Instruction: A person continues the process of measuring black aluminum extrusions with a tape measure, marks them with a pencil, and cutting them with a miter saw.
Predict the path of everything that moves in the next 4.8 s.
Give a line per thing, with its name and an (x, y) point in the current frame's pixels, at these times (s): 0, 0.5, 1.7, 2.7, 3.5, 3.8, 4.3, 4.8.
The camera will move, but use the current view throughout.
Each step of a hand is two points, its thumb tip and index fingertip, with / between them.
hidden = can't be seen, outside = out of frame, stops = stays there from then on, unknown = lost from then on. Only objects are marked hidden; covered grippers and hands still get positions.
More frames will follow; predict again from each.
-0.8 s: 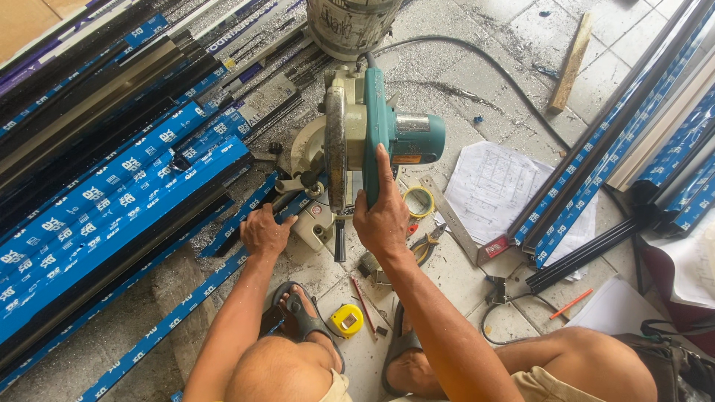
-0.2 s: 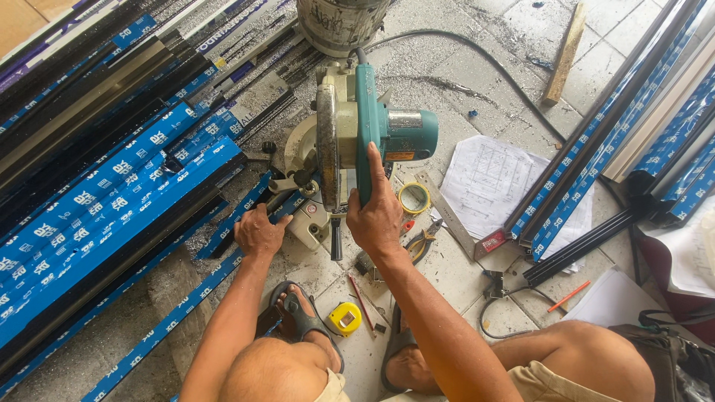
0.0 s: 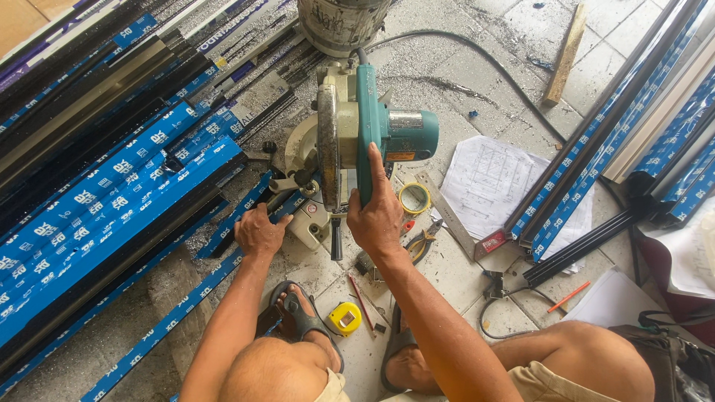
teal miter saw: (364, 134) (362, 135) (359, 145) (357, 149) (336, 107) (344, 96) (362, 79) (362, 79)
long black aluminum extrusion with blue film: (190, 303) (189, 304) (184, 308) (186, 305) (173, 315) (179, 311) (193, 295) (199, 296)
right hand: (358, 193)/(376, 146) (358, 195)/(375, 148) (357, 205)/(373, 171) (356, 211)/(373, 181) (352, 126)/(359, 41) (408, 90)/(414, 69) (342, 164)/(355, 158) (444, 183)/(457, 179)

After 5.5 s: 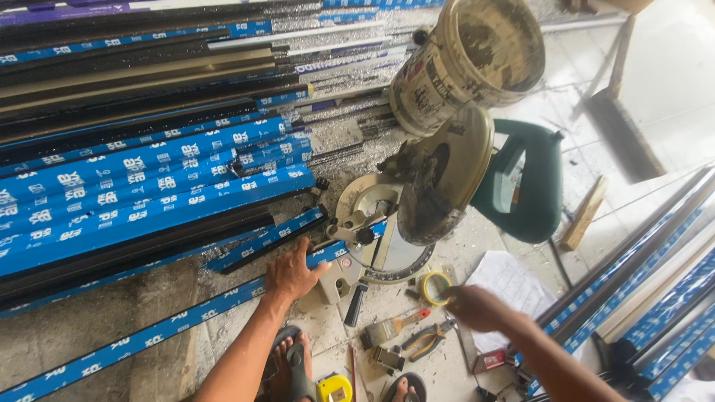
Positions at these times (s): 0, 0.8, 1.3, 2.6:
long black aluminum extrusion with blue film: (192, 316) (171, 326) (179, 323) (253, 319)
left hand: (324, 264)/(310, 248) (325, 264)/(308, 249) (327, 271)/(301, 254) (302, 309)/(295, 296)
right hand: (451, 303)/(445, 291) (354, 247)/(346, 239) (349, 253)/(346, 252) (332, 299)/(341, 280)

